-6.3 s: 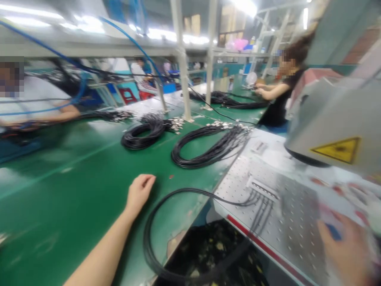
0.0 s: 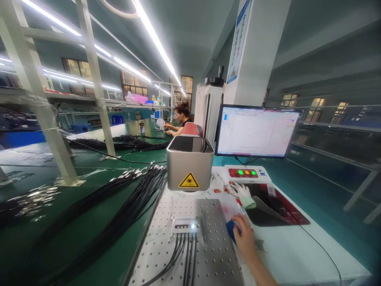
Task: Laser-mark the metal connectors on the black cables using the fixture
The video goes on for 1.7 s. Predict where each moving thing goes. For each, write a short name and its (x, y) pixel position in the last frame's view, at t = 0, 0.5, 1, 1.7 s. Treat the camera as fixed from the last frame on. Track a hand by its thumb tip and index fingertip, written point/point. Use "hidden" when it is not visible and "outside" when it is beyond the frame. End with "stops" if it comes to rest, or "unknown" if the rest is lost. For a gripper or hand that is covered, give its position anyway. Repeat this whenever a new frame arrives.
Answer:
hinged metal slotted fixture: (185, 226) (185, 226) (185, 226) (188, 216)
small bunch of black cables: (176, 258) (176, 258) (176, 258) outside
right hand: (237, 225)/(231, 220) (236, 225)/(231, 220) (203, 233)/(202, 215) (194, 220)/(192, 204)

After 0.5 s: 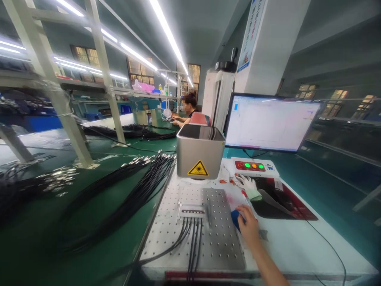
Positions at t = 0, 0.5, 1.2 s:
hinged metal slotted fixture: (192, 211) (192, 211) (195, 201)
small bunch of black cables: (177, 245) (177, 245) outside
right hand: (242, 214)/(237, 209) (209, 217)/(208, 201) (201, 205)/(199, 191)

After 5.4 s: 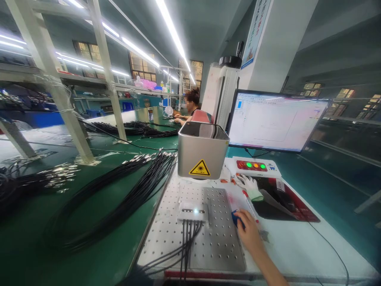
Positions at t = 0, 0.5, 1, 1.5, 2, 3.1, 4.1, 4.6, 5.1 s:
hinged metal slotted fixture: (192, 211) (192, 211) (192, 211) (192, 210) (108, 254) outside outside outside outside
small bunch of black cables: (176, 253) (176, 253) (176, 253) outside hidden hidden hidden hidden hidden
right hand: (240, 219)/(235, 215) (240, 219)/(234, 215) (227, 215)/(224, 207) (205, 218)/(203, 204) (125, 270)/(136, 231) outside outside outside outside

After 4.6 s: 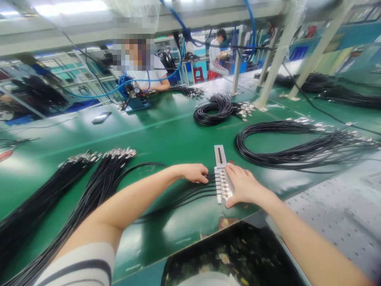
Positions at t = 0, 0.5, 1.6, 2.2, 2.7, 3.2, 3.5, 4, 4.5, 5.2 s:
small bunch of black cables: (136, 168) (119, 180) hidden outside (41, 202) hidden hidden hidden hidden hidden
small bunch of black cables: hidden hidden hidden hidden hidden hidden hidden (266, 129) (263, 149) (309, 112)
left hand: (208, 182)/(202, 179) (206, 201)/(206, 187) (67, 126)/(55, 130) (42, 141)/(39, 143) (78, 163)/(73, 156) (205, 153)/(211, 145) (248, 160)/(248, 146) (253, 169)/(251, 151) (247, 157)/(253, 140) (258, 164)/(259, 155)
right hand: (227, 206)/(223, 167) (228, 206)/(224, 166) (233, 191)/(226, 165) (238, 196)/(229, 167) (238, 168)/(240, 151) (246, 150)/(248, 152) (252, 143)/(253, 147) (262, 137)/(258, 137) (259, 141)/(258, 141) (307, 88)/(303, 92)

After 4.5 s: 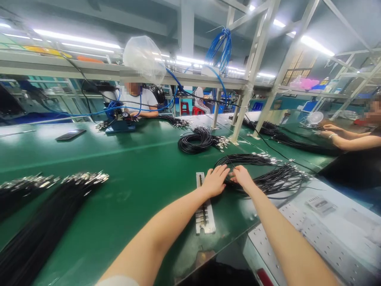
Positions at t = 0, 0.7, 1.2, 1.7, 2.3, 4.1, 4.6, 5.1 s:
small bunch of black cables: (235, 176) (259, 150) (215, 197) (206, 234) (197, 248) (164, 209) (98, 217) (61, 268)
left hand: (223, 184)/(228, 169) (232, 190)/(233, 182) (222, 159)/(230, 166) (224, 180)/(225, 186) (219, 196)/(224, 204) (20, 141)/(15, 147) unknown
right hand: (232, 169)/(232, 170) (256, 135)/(255, 138) (223, 214)/(225, 224) (238, 248)/(230, 226) (215, 173)/(208, 174) unknown

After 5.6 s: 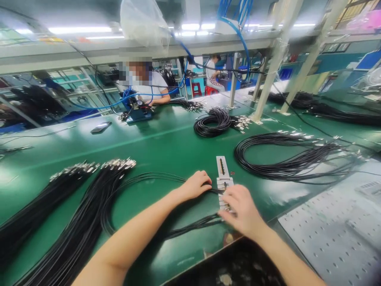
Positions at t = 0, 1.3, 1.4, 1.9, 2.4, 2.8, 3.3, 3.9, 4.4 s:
small bunch of black cables: (108, 202) (110, 204) (110, 202) (115, 200) (119, 198) (110, 206) (115, 201) (120, 198) (117, 199)
left hand: (211, 186)/(211, 185) (205, 183)/(217, 182) (203, 182)/(216, 182) (204, 185)/(218, 184) (207, 186)/(219, 186) (212, 190)/(210, 191) (202, 184)/(202, 187) (202, 189)/(219, 186) (210, 195)/(214, 192)
right hand: (219, 209)/(221, 200) (240, 188)/(226, 185) (240, 188)/(226, 184) (239, 188)/(227, 184) (236, 188)/(225, 185) (245, 189)/(230, 183) (243, 189)/(229, 184) (237, 191)/(226, 187) (239, 190)/(227, 189)

